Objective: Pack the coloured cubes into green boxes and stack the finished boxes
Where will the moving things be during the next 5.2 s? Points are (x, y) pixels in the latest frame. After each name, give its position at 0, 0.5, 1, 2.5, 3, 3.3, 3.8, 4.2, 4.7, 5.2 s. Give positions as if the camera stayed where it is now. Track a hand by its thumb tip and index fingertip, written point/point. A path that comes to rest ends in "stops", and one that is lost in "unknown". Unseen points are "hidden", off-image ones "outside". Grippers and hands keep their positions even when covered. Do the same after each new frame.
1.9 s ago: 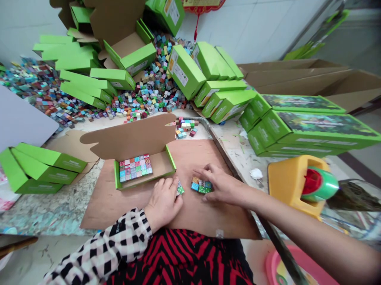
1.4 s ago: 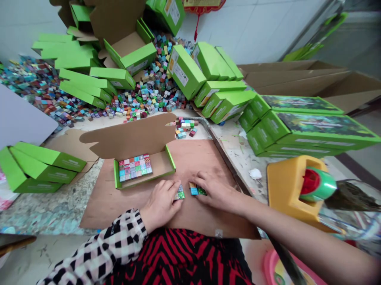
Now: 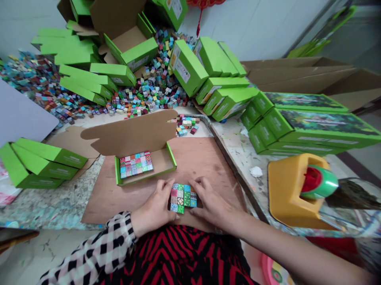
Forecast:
green, pink and white cube block: (177, 198) (171, 184) (151, 159) (160, 154) (150, 152) (171, 180) (178, 193) stops
blue and green cube block: (190, 196) (182, 180) (161, 155) hidden hidden (153, 155) (153, 155) (153, 155) (153, 154) (154, 151)
left hand: (177, 214)/(177, 180) (166, 195)/(172, 167) (151, 171)/(151, 149) (163, 165)/(158, 144) (156, 162)/(148, 142) (169, 193)/(171, 166) (165, 183)/(166, 170) (148, 165)/(149, 159) (149, 167)/(151, 159) (154, 163)/(163, 160)
right hand: (194, 209)/(187, 190) (186, 190)/(175, 175) (165, 163)/(157, 153) (179, 160)/(175, 161) (170, 155)/(163, 154) (172, 160)/(170, 154) (179, 195)/(169, 179) (158, 158)/(158, 156) (158, 158)/(156, 153) (180, 206)/(170, 181)

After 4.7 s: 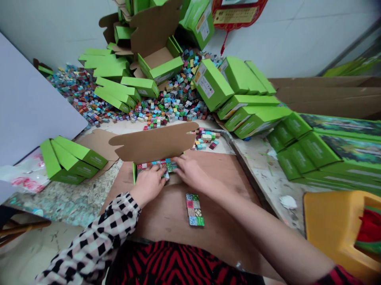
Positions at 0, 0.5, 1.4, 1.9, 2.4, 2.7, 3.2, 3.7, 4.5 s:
green, pink and white cube block: (195, 210) (193, 211) (181, 168) (182, 168) (181, 167) stops
left hand: (165, 177)/(167, 169) (171, 174)/(180, 172) (173, 169)/(172, 171) (174, 170)/(173, 170) (175, 169)/(172, 169) (174, 172)/(171, 171) stops
right hand: (176, 169)/(174, 164) (195, 226)/(185, 196) (182, 178)/(174, 156) (184, 178)/(174, 157) (183, 177)/(175, 158) stops

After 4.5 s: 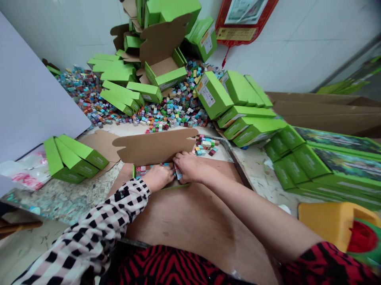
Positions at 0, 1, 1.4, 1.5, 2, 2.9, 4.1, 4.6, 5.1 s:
open green box with brown lid: (162, 167) (162, 167) (162, 167) (162, 167) (162, 167) (160, 169) (164, 177) stops
small teal cube piece: hidden hidden hidden hidden hidden hidden (206, 151) (207, 179) (190, 175)
left hand: (173, 176)/(171, 176) (173, 175)/(173, 170) (174, 175)/(175, 171) (174, 175)/(176, 172) (174, 174)/(176, 171) (161, 191)/(162, 184) (163, 202)/(167, 199) (164, 203)/(169, 196) (168, 200)/(170, 191)
right hand: (182, 180)/(175, 165) (178, 181)/(176, 166) (180, 178)/(178, 167) (180, 179)/(181, 172) (176, 176)/(178, 166) (181, 177)/(175, 171) (200, 153)/(204, 149) (207, 179)/(207, 181) (195, 179)/(190, 175)

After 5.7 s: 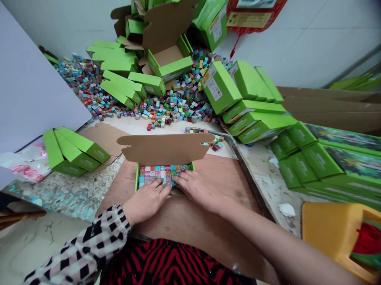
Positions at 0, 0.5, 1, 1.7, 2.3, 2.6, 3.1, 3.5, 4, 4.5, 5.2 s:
left hand: (170, 197)/(171, 187) (171, 199)/(173, 188) (171, 188)/(167, 190) stops
right hand: (177, 184)/(172, 181) (178, 184)/(173, 183) (178, 184)/(174, 184) (177, 184)/(175, 186) (177, 185)/(174, 186) (180, 184)/(173, 181) (179, 183)/(172, 179) (177, 185)/(172, 183) (178, 184)/(175, 186) (177, 188)/(174, 191) (179, 187)/(175, 188)

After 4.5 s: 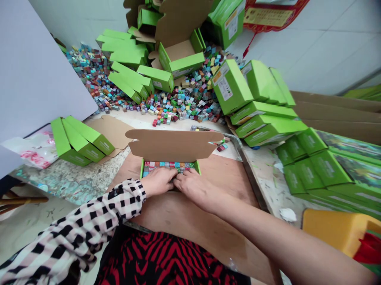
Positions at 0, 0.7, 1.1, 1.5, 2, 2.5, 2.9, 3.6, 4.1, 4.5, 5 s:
open green box with brown lid: (171, 169) (171, 169) (171, 169) (171, 169) (171, 169) (171, 169) (170, 168) (150, 178) stops
small teal cube piece: (176, 181) (177, 182) (178, 182) (179, 181) (181, 180) (180, 178) (186, 179) hidden hidden hidden hidden
cream, teal and purple cube block: hidden hidden hidden hidden hidden hidden hidden hidden (213, 142) (222, 149) (213, 197)
left hand: (173, 183)/(174, 181) (173, 183)/(173, 180) (173, 182)/(174, 180) (172, 181)/(173, 181) (176, 184)/(174, 178) (177, 181)/(181, 172) (181, 183)/(181, 174) (165, 199)/(166, 202) (171, 214)/(171, 204) (206, 236)/(210, 228) (206, 201)/(211, 191)
right hand: (180, 184)/(177, 187) (183, 183)/(178, 184) (180, 182)/(177, 184) (179, 183)/(178, 185) (186, 182)/(186, 181) (183, 181)/(185, 178) (206, 165)/(205, 170) (219, 144)/(221, 136) (212, 143)/(212, 134) (218, 157)/(217, 150) (217, 147)/(212, 143)

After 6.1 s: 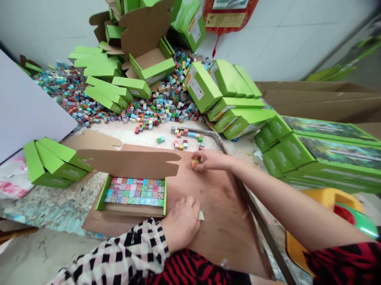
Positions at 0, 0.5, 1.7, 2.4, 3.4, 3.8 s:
yellow, orange and purple cube block: (195, 163) (198, 185) stops
long strip of coloured cubes: (185, 132) (186, 132) (180, 133) (196, 133) (230, 206) (193, 229)
left hand: (198, 219)/(201, 207) (202, 220)/(203, 196) (176, 134)/(174, 131) unknown
right hand: (197, 171)/(192, 163) (193, 137)/(196, 131) (189, 136)/(186, 135) (207, 142)/(206, 136) (239, 217)/(232, 209) (208, 238)/(203, 232)

